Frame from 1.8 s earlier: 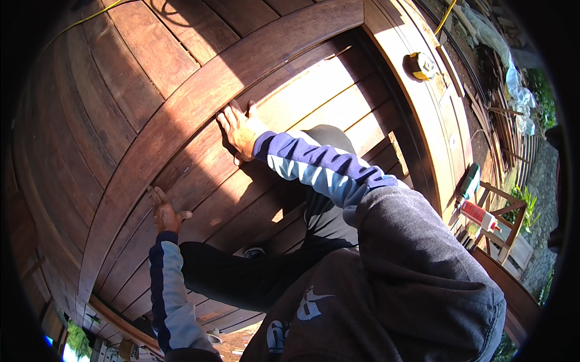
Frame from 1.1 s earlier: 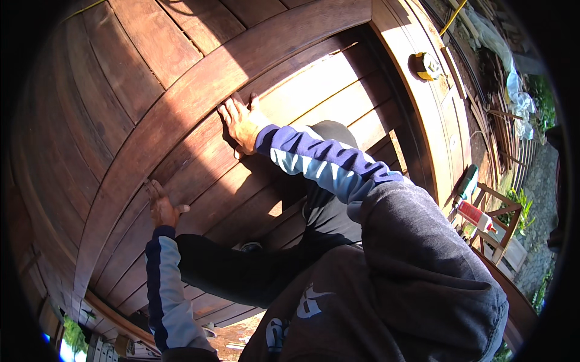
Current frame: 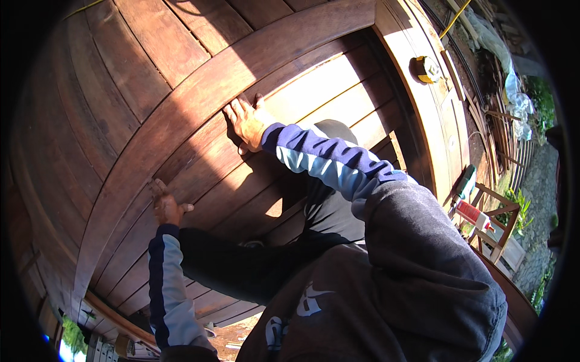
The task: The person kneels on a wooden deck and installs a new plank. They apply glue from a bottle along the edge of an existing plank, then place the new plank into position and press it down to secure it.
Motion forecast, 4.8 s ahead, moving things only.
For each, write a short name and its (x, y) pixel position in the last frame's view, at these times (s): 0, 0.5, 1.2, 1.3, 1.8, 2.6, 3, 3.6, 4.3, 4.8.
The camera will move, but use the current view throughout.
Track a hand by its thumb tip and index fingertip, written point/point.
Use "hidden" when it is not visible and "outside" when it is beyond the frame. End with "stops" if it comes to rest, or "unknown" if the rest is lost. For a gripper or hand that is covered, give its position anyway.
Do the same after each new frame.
long narrow wooden plank: (201, 140) (201, 138) (202, 138) (202, 137) (194, 144) (183, 155) (171, 162) (171, 165) stops
small thin wooden shim: hidden hidden hidden hidden (346, 51) (331, 75) (186, 167) (187, 165) (189, 161) (192, 159)
right hand: (242, 152)/(227, 107) (241, 148)/(228, 106) (310, 67)/(317, 51) (323, 63)/(325, 50) (347, 49)/(350, 46) (349, 78)/(343, 71) (211, 154)/(205, 151) stops

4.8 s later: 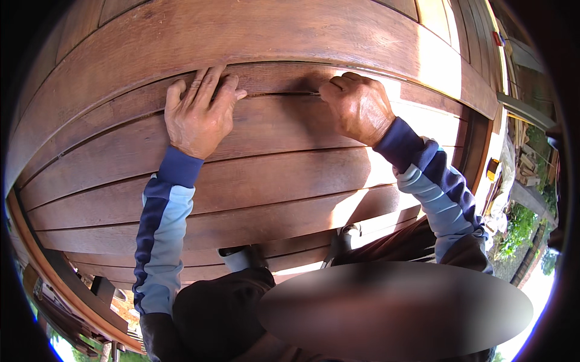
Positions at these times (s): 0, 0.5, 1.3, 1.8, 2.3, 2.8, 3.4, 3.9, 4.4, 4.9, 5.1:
long narrow wooden plank: (267, 78) (264, 74) (188, 85) (172, 91) (182, 98) (191, 96) (198, 95) (208, 93) (212, 93) stops
small thin wooden shim: (312, 93) (327, 92) stops
left hand: (241, 92)/(233, 77) (248, 89)/(232, 64) (172, 106)/(154, 82) (155, 119)/(131, 93) (161, 133)/(133, 98) (169, 146)/(155, 102) (184, 164)/(161, 98) (192, 171)/(178, 95) (193, 173)/(188, 94) stops
right hand: (336, 108)/(329, 96) (291, 131)/(295, 97) (242, 101)/(248, 64) (165, 126)/(176, 84) (171, 147)/(183, 95) (177, 151)/(185, 96) (216, 165)/(212, 92) (218, 157)/(215, 90) (239, 135)/(236, 89) (245, 145)/(238, 93) (246, 147)/(238, 91)

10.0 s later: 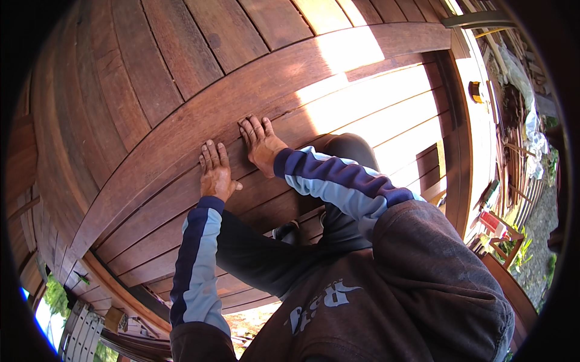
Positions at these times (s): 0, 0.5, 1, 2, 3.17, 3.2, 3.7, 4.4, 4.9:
long narrow wooden plank: (231, 134) (230, 133) (234, 132) (215, 144) (135, 207) stops
small thin wooden shim: (285, 111) (285, 111) (285, 111) (279, 154) (294, 139) (296, 138) (270, 130) (139, 208) (140, 208)
left hand: (240, 186)/(218, 144) (239, 183)/(217, 142) (237, 184)/(215, 141) (240, 182)/(219, 139) (160, 235)/(142, 229) (160, 235)/(142, 229) (156, 232)/(140, 226) (131, 212)/(122, 205) (134, 208)/(122, 202)

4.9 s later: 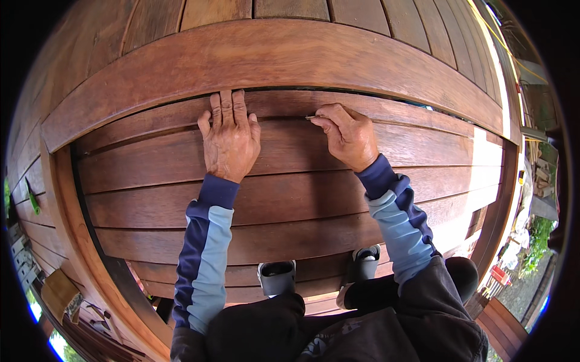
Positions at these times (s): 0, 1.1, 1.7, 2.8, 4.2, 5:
long narrow wooden plank: (295, 103) (299, 103) (298, 104) (304, 106) (321, 106) (343, 108)
left hand: (250, 117)/(236, 91) (247, 112)/(237, 90) (249, 112)/(236, 91) (258, 128)/(235, 92) (262, 174)/(240, 100) (255, 175)/(236, 102)
right hand: (317, 119)/(323, 114) (335, 118)/(336, 88) (331, 117)/(331, 89) (320, 114)/(321, 92) (311, 166)/(324, 110) unknown

